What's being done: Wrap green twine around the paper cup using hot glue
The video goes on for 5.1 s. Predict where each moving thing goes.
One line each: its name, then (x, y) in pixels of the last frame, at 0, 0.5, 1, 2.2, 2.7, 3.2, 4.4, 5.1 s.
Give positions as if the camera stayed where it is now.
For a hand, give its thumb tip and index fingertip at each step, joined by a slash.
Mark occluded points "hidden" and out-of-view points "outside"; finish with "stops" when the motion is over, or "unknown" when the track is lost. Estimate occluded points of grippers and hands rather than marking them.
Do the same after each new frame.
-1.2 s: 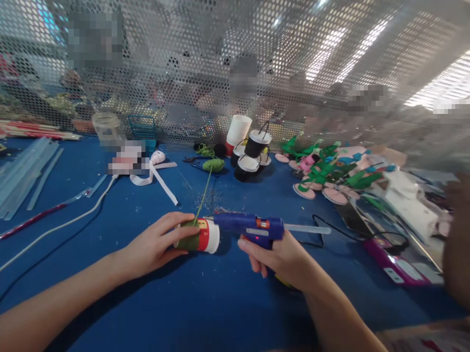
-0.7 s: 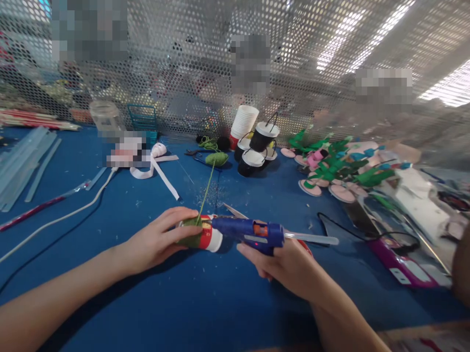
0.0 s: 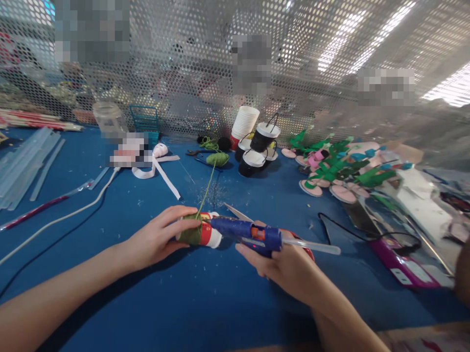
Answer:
blue hot glue gun: (250, 236) (248, 243) (247, 245) (251, 234) (250, 234) (252, 239) (253, 246) (265, 205)
left hand: (189, 239)/(200, 224) (186, 237)/(196, 219) (188, 239)/(196, 216) (188, 242)/(203, 234) (188, 241)/(203, 235) (188, 240)/(200, 223) (192, 241)/(195, 216) (188, 237)/(194, 215)
right hand: (239, 249)/(253, 257) (239, 253)/(247, 256) (241, 253)/(252, 261) (246, 248)/(238, 247) (251, 251)/(235, 253) (243, 253)/(252, 257) (242, 256)/(250, 261) (251, 215)/(256, 218)

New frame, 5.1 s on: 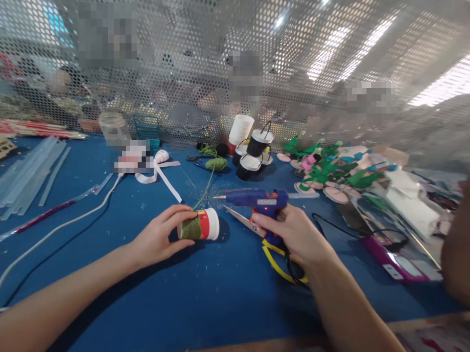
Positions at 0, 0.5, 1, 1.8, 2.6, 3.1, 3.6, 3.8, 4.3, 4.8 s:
red and white paper cup wrapped in green twine: (199, 226) (200, 230) (203, 236) (209, 240) (210, 239) (210, 238) (210, 238) stops
blue hot glue gun: (261, 202) (249, 190) (257, 199) stops
left hand: (191, 237)/(196, 216) (190, 241)/(200, 222) (192, 246)/(203, 229) (200, 255)/(205, 226) (200, 255)/(208, 229) (198, 249)/(209, 233) (195, 245)/(209, 236) (196, 245)/(204, 223) (201, 243)/(199, 221) (200, 251)/(202, 222)
right hand: (249, 214)/(254, 217) (248, 192)/(253, 202) (194, 206)/(201, 215) (205, 197)/(212, 206) (202, 201)/(210, 211) (200, 205)/(211, 214) stops

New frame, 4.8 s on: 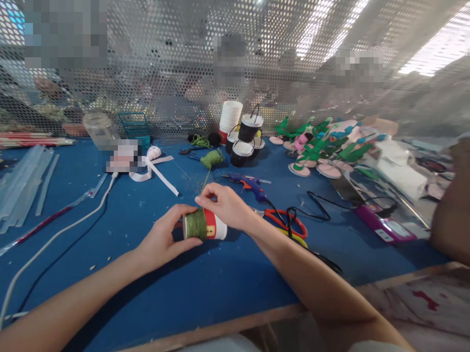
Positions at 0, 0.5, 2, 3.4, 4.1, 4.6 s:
blue hot glue gun: (249, 183) (249, 183) (249, 183) (245, 205) (244, 207) (246, 209)
left hand: (200, 240)/(199, 212) (201, 241)/(200, 212) (196, 238)/(204, 217) (189, 232)/(200, 221) stops
right hand: (196, 197)/(205, 204) (195, 197)/(204, 204) (250, 172)/(258, 180) (238, 220)/(253, 229) (239, 223)/(254, 229) (240, 224)/(256, 232)

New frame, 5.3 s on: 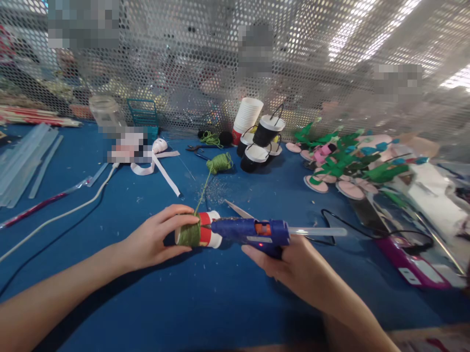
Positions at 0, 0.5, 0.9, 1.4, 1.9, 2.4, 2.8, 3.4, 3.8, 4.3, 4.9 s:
red and white paper cup wrapped in green twine: (199, 231) (197, 230) (197, 228) (199, 232) (203, 237) (201, 233) (198, 229) (200, 233) (202, 235) (206, 243) (209, 247)
blue hot glue gun: (255, 233) (254, 235) (253, 237) (255, 233) (253, 227) (251, 212) (260, 191) (266, 201) stops
left hand: (188, 243)/(198, 221) (191, 243)/(197, 217) (191, 242)/(195, 215) (190, 245)/(197, 220) (191, 248)/(200, 233) (191, 245)/(200, 231) (188, 239)/(197, 225) (189, 244)/(199, 232) (190, 247)/(201, 230) (197, 261)/(203, 230) (199, 267)/(206, 234)
right hand: (246, 246)/(249, 250) (246, 247)/(246, 245) (246, 251)/(247, 247) (245, 245)/(253, 254) (243, 240)/(256, 254) (242, 228)/(250, 228) (255, 198)/(260, 206) (236, 187)/(239, 199) (199, 202)/(205, 208) (205, 197)/(214, 206) (205, 199)/(212, 208)

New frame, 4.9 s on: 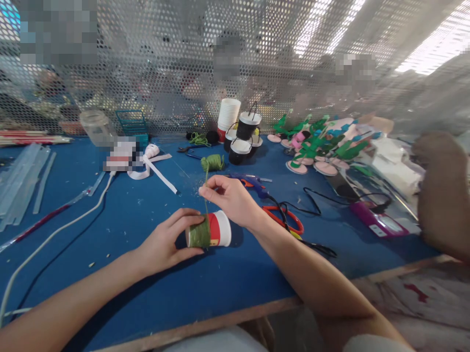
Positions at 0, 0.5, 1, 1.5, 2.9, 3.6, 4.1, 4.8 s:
left hand: (203, 249)/(205, 220) (205, 254)/(206, 223) (203, 250)/(207, 223) (201, 245)/(206, 228) (202, 248)/(208, 227) (200, 244)/(206, 222) (197, 239)/(200, 214) (198, 239)/(200, 215)
right hand: (199, 189)/(207, 197) (198, 188)/(207, 196) (198, 192)/(207, 201) (198, 199)/(206, 207) (200, 197)/(209, 204) (197, 201)/(204, 207) (207, 199)/(204, 199) (207, 220)/(202, 208)

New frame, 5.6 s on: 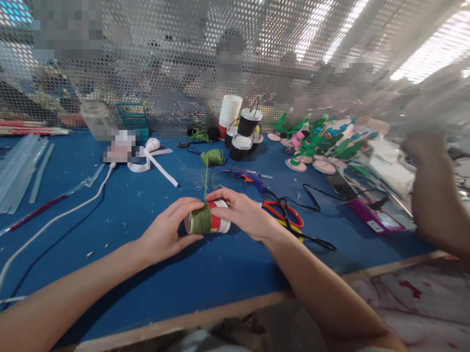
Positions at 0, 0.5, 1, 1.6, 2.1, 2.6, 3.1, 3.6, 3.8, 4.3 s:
left hand: (202, 233)/(206, 207) (203, 233)/(206, 208) (202, 232)/(204, 203) (202, 232)/(202, 203) (200, 231)/(202, 203) (200, 230)/(206, 205) (201, 231)/(209, 209) (201, 231)/(210, 210) (199, 230)/(208, 213) (203, 229)/(198, 199)
right hand: (211, 209)/(207, 201) (213, 211)/(207, 201) (213, 210)/(206, 199) (210, 210)/(204, 200) (209, 217)/(204, 199) (211, 221)/(204, 196) (212, 220)/(205, 196) (212, 216)/(206, 194) (213, 215)/(207, 195) (213, 212)/(203, 197)

